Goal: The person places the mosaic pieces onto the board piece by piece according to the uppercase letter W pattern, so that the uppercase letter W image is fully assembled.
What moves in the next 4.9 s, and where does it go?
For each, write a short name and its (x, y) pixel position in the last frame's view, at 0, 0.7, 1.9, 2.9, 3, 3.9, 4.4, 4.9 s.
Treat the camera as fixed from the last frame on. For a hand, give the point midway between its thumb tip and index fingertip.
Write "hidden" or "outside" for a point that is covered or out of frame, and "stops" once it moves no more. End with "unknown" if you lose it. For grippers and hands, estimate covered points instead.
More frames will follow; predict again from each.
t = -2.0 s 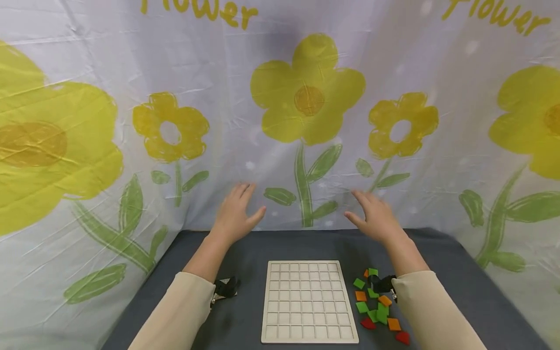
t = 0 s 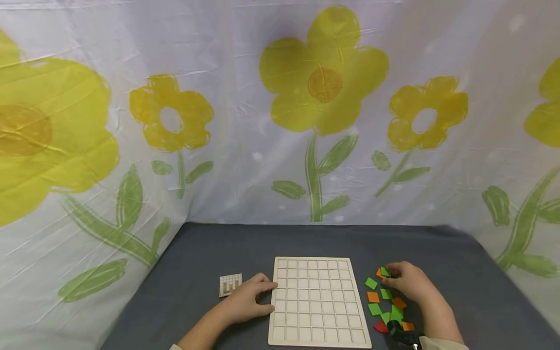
green square tile: (385, 271) (383, 269) (381, 259) (349, 265) (346, 268) (335, 281) stops
right hand: (374, 271) (375, 270) (375, 260) (343, 265) (340, 268) (331, 280) (328, 282) (332, 275)

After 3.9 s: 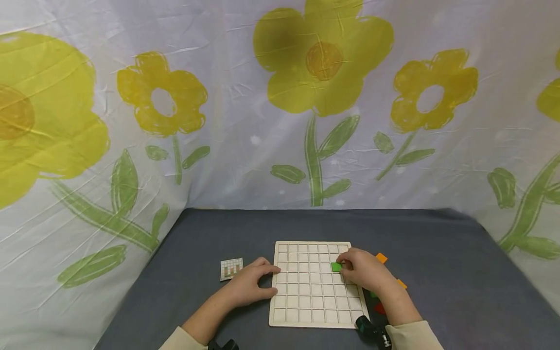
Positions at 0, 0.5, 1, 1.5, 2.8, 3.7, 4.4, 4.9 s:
orange square tile: (382, 258) (382, 258) hidden hidden (381, 257) (372, 251) (352, 263) (340, 279)
right hand: (331, 265) (329, 267) (332, 260) (344, 252) (375, 259) (365, 252) (345, 262) (335, 278)

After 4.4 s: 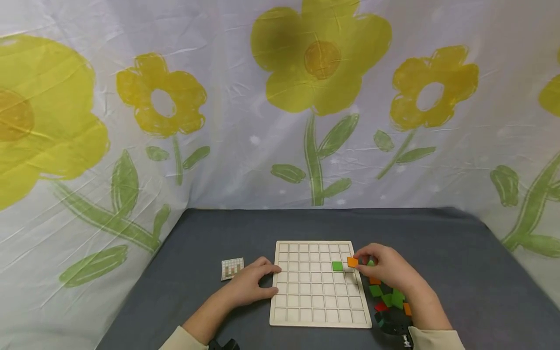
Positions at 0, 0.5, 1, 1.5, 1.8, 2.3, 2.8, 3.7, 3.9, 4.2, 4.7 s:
orange square tile: (353, 262) (340, 279) stops
green square tile: (372, 263) (372, 263) (372, 263) (372, 263) (372, 263) (372, 263) (372, 264) (378, 271) (377, 267) (373, 265) (356, 269)
right hand: (346, 262) (335, 277) (333, 277) (342, 267) (357, 262) (369, 262) (366, 265) (371, 273) (370, 271) (366, 269) (351, 271)

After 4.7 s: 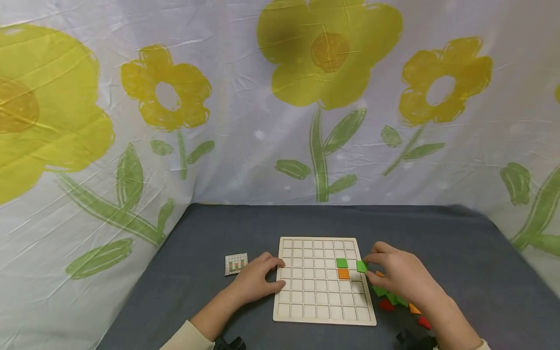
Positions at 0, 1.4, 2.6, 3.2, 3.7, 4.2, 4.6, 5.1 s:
green square tile: (361, 266) (345, 285) stops
red quarter-circle tile: (387, 305) (387, 305) (387, 305) (387, 305) (383, 303) (382, 301) (380, 293) (372, 276)
right hand: (356, 269) (343, 288) (367, 265) (381, 304) (377, 303) (376, 301) (376, 293) (366, 279)

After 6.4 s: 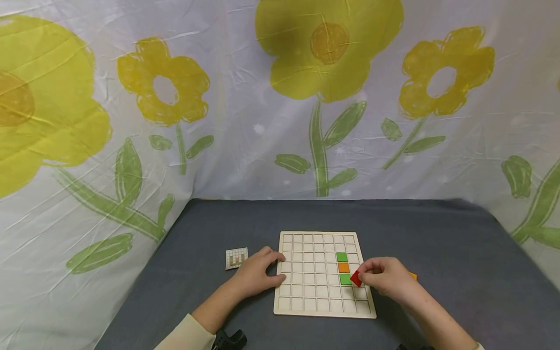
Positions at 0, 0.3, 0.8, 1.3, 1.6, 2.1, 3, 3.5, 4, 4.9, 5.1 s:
red quarter-circle tile: (356, 278) (355, 280) (350, 292) stops
green square tile: (396, 268) (396, 268) (396, 268) (396, 268) (396, 268) (396, 268) (396, 268) (398, 270) (398, 270) (393, 259) (387, 257)
right hand: (349, 275) (346, 274) (343, 288) (340, 292) (340, 291) (350, 272) (386, 262) (389, 266) (392, 269) (386, 262) (381, 260)

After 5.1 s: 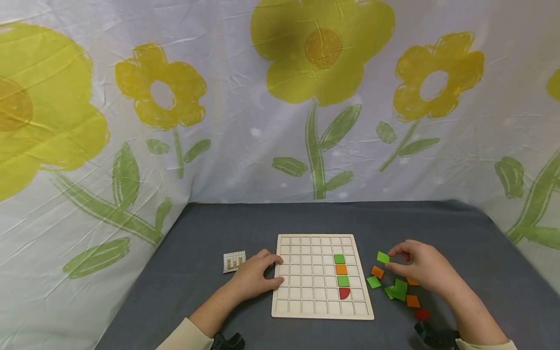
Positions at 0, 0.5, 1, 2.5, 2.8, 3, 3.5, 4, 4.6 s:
green square tile: (383, 258) (366, 264) (347, 270) (332, 293) stops
right hand: (378, 261) (362, 267) (344, 272) (327, 291) (332, 277) (340, 269) (355, 264) (366, 270) (370, 272)

